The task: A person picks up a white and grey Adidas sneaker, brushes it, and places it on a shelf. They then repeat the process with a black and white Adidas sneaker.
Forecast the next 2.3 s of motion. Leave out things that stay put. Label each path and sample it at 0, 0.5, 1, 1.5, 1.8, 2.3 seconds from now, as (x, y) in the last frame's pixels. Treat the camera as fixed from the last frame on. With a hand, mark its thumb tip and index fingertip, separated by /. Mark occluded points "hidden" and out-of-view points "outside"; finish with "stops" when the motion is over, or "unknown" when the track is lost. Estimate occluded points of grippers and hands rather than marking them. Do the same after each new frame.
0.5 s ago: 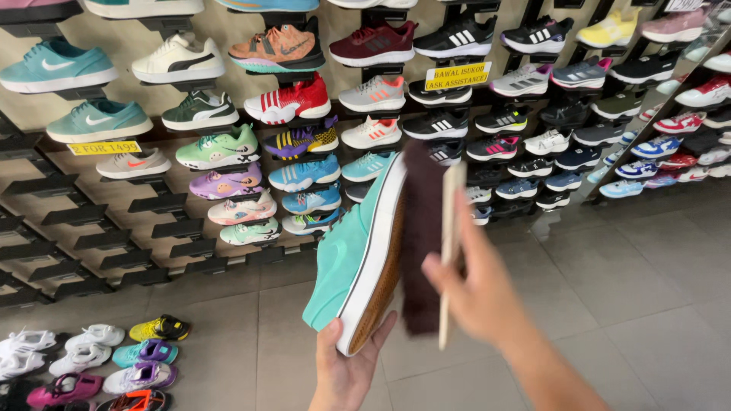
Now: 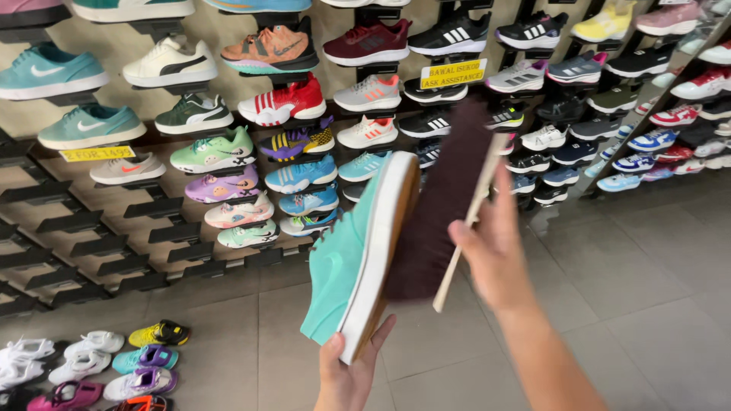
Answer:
turquoise sneaker with gum sole: (360, 257) (369, 267) (365, 256) (371, 251) (359, 229) (387, 246)
wooden brush with dark bristles: (451, 208) (478, 213) (467, 224) (476, 223) (405, 268) (447, 257)
left hand: (337, 339)/(358, 295) (349, 343)/(363, 302) (345, 338)/(371, 290) (341, 331)/(379, 288) (334, 317)/(371, 279) (366, 326)/(402, 280)
right hand: (456, 238)/(497, 176) (474, 257)/(518, 202) (466, 255)/(503, 210) (474, 252)/(515, 204) (411, 298)/(442, 249) (454, 289)/(486, 240)

